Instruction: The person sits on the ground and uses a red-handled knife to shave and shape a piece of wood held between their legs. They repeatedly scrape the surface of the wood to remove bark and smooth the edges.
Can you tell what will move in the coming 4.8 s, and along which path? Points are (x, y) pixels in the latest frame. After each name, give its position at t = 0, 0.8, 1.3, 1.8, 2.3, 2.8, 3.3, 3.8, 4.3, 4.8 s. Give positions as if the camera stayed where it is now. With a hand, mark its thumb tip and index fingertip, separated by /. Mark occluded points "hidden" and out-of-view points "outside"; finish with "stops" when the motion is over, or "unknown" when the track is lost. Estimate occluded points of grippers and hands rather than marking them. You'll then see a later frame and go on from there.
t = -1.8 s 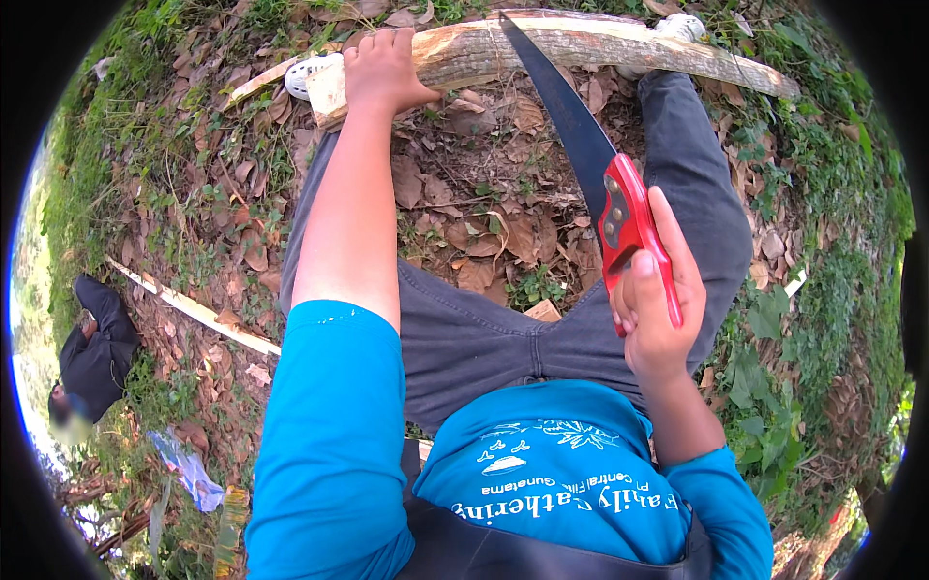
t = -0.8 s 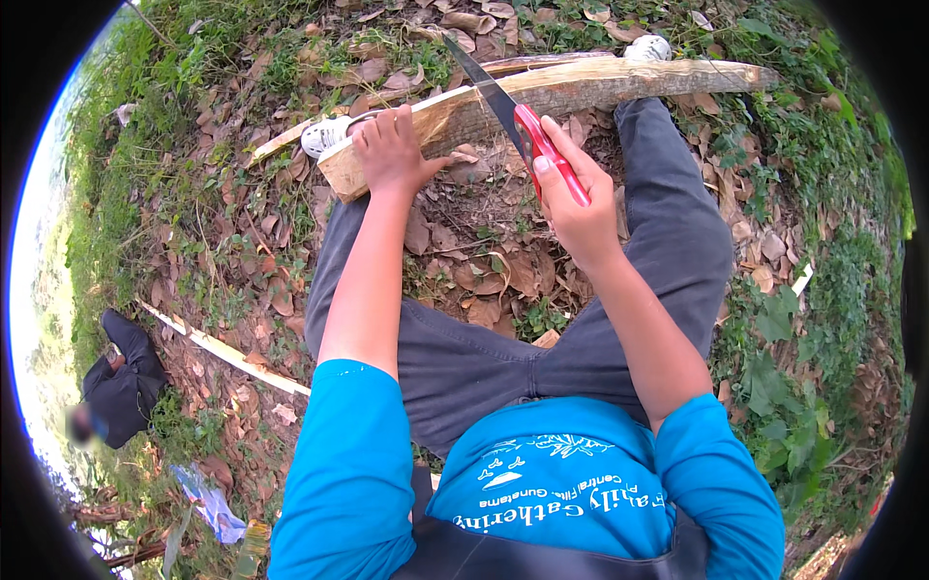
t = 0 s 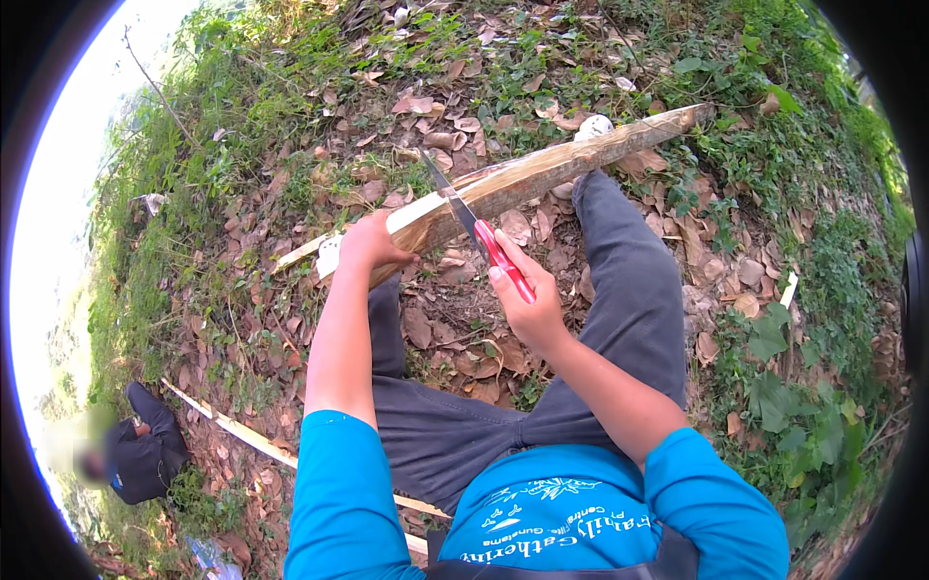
red-handled hand saw: (478, 232) (491, 241) (472, 230) (507, 278) (465, 218) (503, 281) (464, 215) (467, 234) (509, 279) (481, 235)
long carved wood piece with thick end: (515, 180) (518, 197) (515, 204) (510, 213) (535, 199) (509, 213) (544, 194) (512, 218) (507, 216) (518, 197)
left hand: (413, 262)/(381, 223) (423, 280)/(390, 242) (429, 289)/(398, 241) (429, 291)/(399, 244) (433, 293)/(403, 247) (427, 292)/(398, 244) (433, 293)/(402, 249) (432, 297)/(401, 246) (427, 295)/(397, 246) (423, 291)/(390, 242)
right hand: (493, 272)/(496, 233) (514, 271)/(511, 238) (485, 258)/(484, 228) (535, 315)/(530, 281) (473, 218)/(473, 203) (531, 324)/(527, 285) (476, 212)/(474, 197) (488, 281)/(487, 245) (540, 311)/(534, 274) (502, 256)/(496, 232)

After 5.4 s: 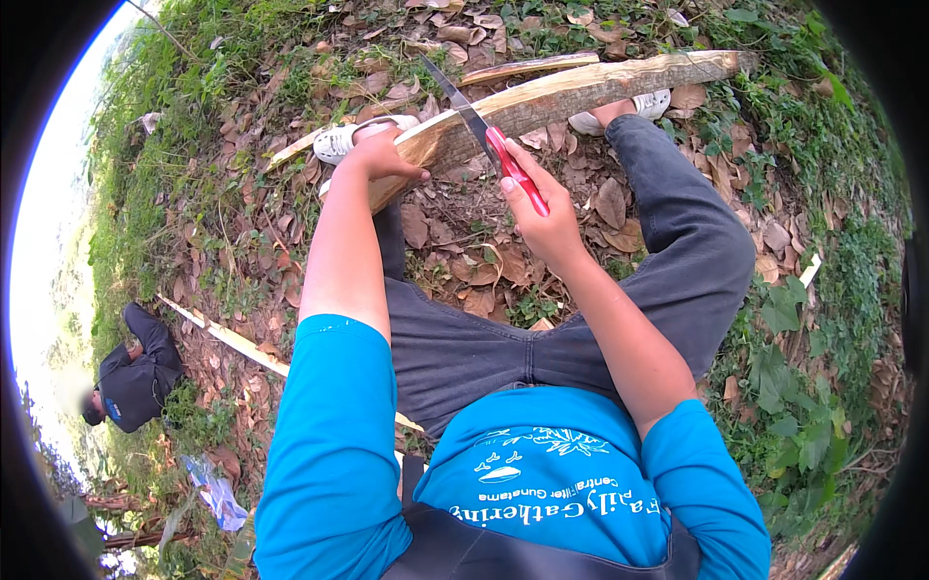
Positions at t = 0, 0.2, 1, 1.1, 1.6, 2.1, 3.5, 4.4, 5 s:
red-handled hand saw: (489, 138) (491, 148) (461, 111) (462, 114) (487, 144) (454, 116) (456, 83) (516, 61) (490, 114)
long carved wood piece with thick end: (528, 104) (526, 103) (517, 95) (515, 96) (511, 96) (512, 97) (528, 85) (541, 78) (509, 95)
left hand: (423, 179)/(398, 132) (419, 174)/(398, 132) (419, 177)/(395, 118) (419, 176)/(395, 118) (420, 173)/(396, 120) (419, 170)/(401, 116) (412, 175)/(397, 150) (424, 153)/(396, 113) (403, 174)/(393, 120)
right hand: (505, 185)/(506, 146) (505, 198)/(509, 159) (469, 140)/(473, 111) (471, 149)/(477, 118) (509, 171)/(509, 142) (464, 146)/(469, 114) (469, 106)/(470, 81) (529, 90)/(522, 66) (500, 147)/(498, 120)

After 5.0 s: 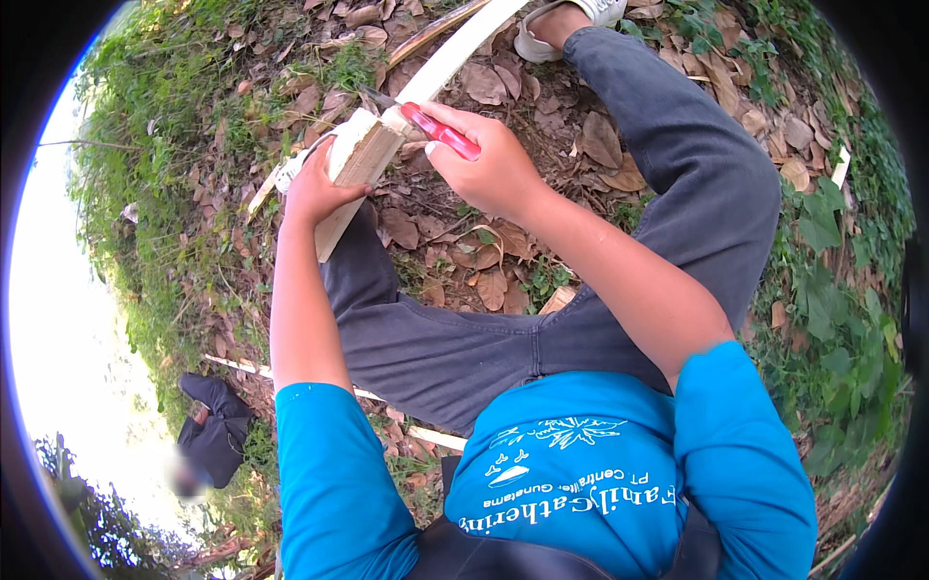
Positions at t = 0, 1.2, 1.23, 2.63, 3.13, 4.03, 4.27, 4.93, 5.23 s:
red-handled hand saw: (408, 113) (424, 151) (423, 151) (452, 182) (402, 141) (407, 127) (453, 176) (434, 149) (434, 166)
long carved wood piece with thick end: (443, 61) (438, 70) (438, 71) (425, 93) (431, 91) (400, 125) (422, 96) (417, 95) (423, 89)
left hand: (365, 190)/(334, 138) (366, 194)/(332, 146) (366, 195)/(332, 146) (378, 185)/(334, 141) (381, 179)/(342, 131) (377, 180)/(340, 136) (373, 177)/(340, 132) (365, 182)/(335, 137) (368, 182)/(337, 137)
right hand: (432, 149)/(423, 113) (458, 211)/(443, 159) (458, 212)/(442, 159) (489, 232)/(471, 180) (434, 173)/(422, 135) (410, 139)/(398, 110) (488, 226)/(473, 177) (469, 198)/(454, 152) (464, 217)/(450, 168)

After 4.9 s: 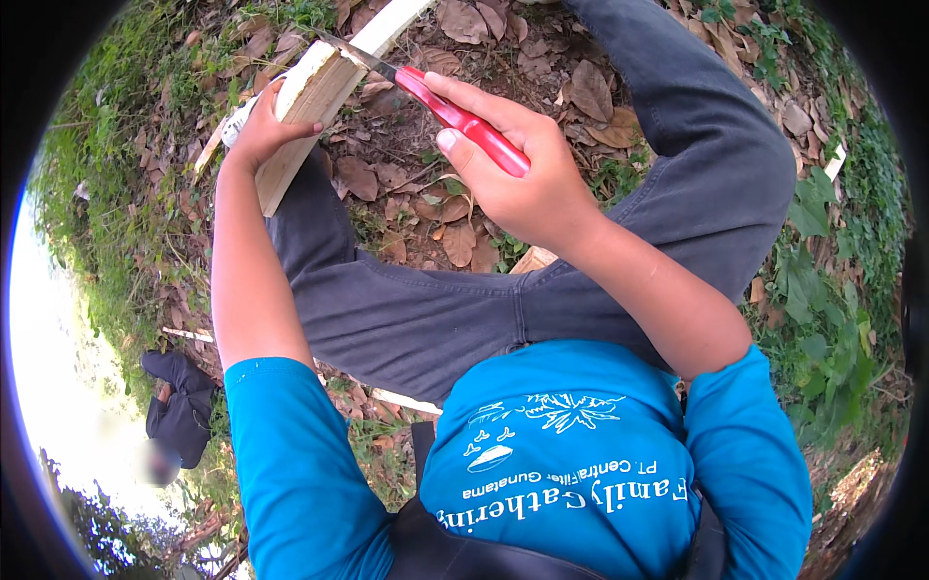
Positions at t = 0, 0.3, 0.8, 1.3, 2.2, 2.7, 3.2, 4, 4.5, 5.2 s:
red-handled hand saw: (406, 80) (404, 101) (383, 87) (437, 129) (458, 149) (371, 76) (373, 61) (366, 52) (483, 167) (469, 150)
long carved wood piece with thick end: (385, 29) (392, 23) (412, 23) (401, 31) (364, 62) (410, 16) (371, 57) (427, 5) (408, 16) (407, 13)
left hand: (318, 126)/(287, 78) (322, 126)/(290, 78) (335, 122)/(293, 75) (336, 120)/(299, 77) (332, 121)/(300, 75) (332, 122)/(294, 78) (340, 119)/(306, 72) (341, 112)/(302, 63) (336, 118)/(294, 70) (335, 119)/(294, 73)
right hand: (448, 141)/(430, 85) (440, 164)/(424, 103) (410, 120)/(395, 73) (477, 169)/(461, 114) (506, 200)/(490, 137) (408, 95)/(392, 55) (392, 72)/(381, 39) (388, 72)/(376, 38) (534, 236)/(517, 171) (510, 202)/(491, 141)

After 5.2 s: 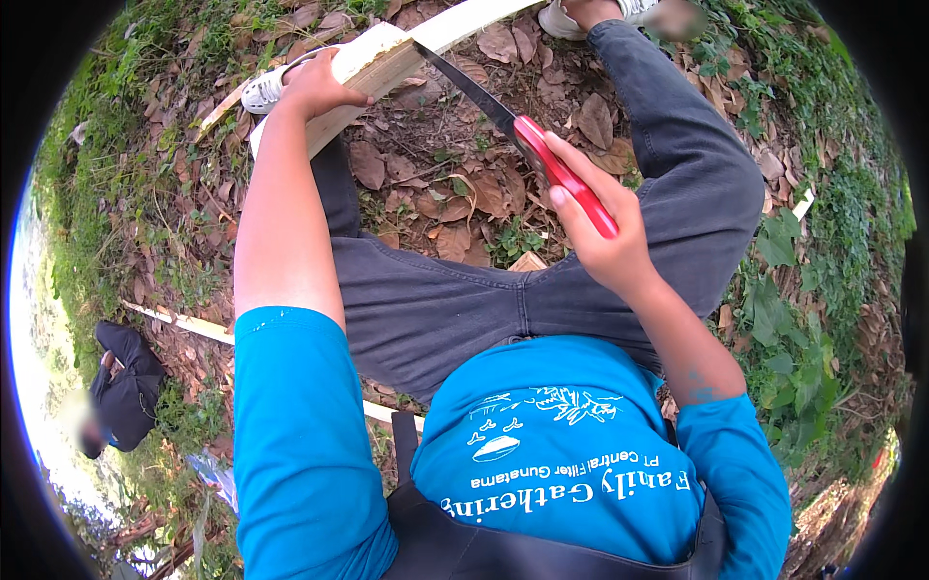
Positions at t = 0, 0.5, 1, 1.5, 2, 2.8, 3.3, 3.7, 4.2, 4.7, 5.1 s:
red-handled hand saw: (521, 130) (411, 18) (513, 121) (467, 80) (408, 19) (432, 21) (541, 138) (430, 26) (559, 119) (501, 92) (524, 116)
long carved wood piece with thick end: (457, 22) (491, 7) (469, 21) (469, 19) (488, 9) (502, 7) (468, 20) (503, 4) (477, 13) (456, 21) (463, 20)
left hand: (366, 100)/(338, 48) (372, 97)/(349, 42) (372, 105)/(341, 52) (375, 103)/(346, 49) (381, 103)/(350, 46) (384, 99)/(355, 47) (378, 105)/(349, 54) (386, 99)/(357, 44) (369, 101)/(342, 50) (356, 102)/(333, 53) (361, 105)/(332, 53)
right hand: (548, 181)/(541, 127) (425, 39)/(424, 13) (544, 166)/(537, 114) (501, 119)/(497, 76) (434, 37)/(430, 12) (445, 34)/(441, 10) (577, 186)/(569, 136) (460, 30)/(457, 7) (604, 179)/(597, 125) (536, 152)/(530, 99) (552, 183)/(547, 125)

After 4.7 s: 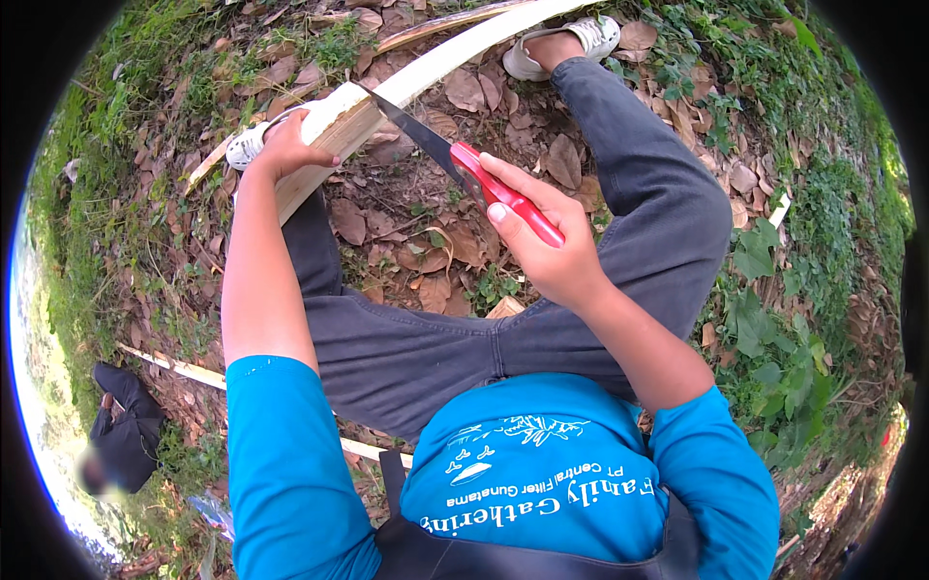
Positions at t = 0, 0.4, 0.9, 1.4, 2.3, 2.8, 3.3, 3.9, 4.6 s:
red-handled hand saw: (456, 159) (477, 183) (394, 109) (397, 111) (380, 84) (482, 168) (421, 129) (380, 83) (503, 153)
long carved wood piece with thick end: (421, 72) (427, 71) (440, 66) (441, 68) (451, 60) (428, 76) (433, 71) (449, 54) (428, 66)
left hand: (332, 162)/(308, 112) (336, 165)/(307, 112) (341, 166)/(312, 115) (348, 167)/(317, 113) (355, 163)/(320, 106) (359, 161)/(326, 107) (349, 164)/(312, 112) (347, 166)/(313, 110) (327, 159)/(311, 113)
right hand: (492, 215)/(484, 163) (508, 245)/(499, 190) (418, 146)/(416, 111) (422, 137)/(415, 106) (399, 98)/(396, 73) (521, 196)/(511, 153) (451, 160)/(444, 125) (400, 95)/(395, 73) (543, 233)/(535, 172)

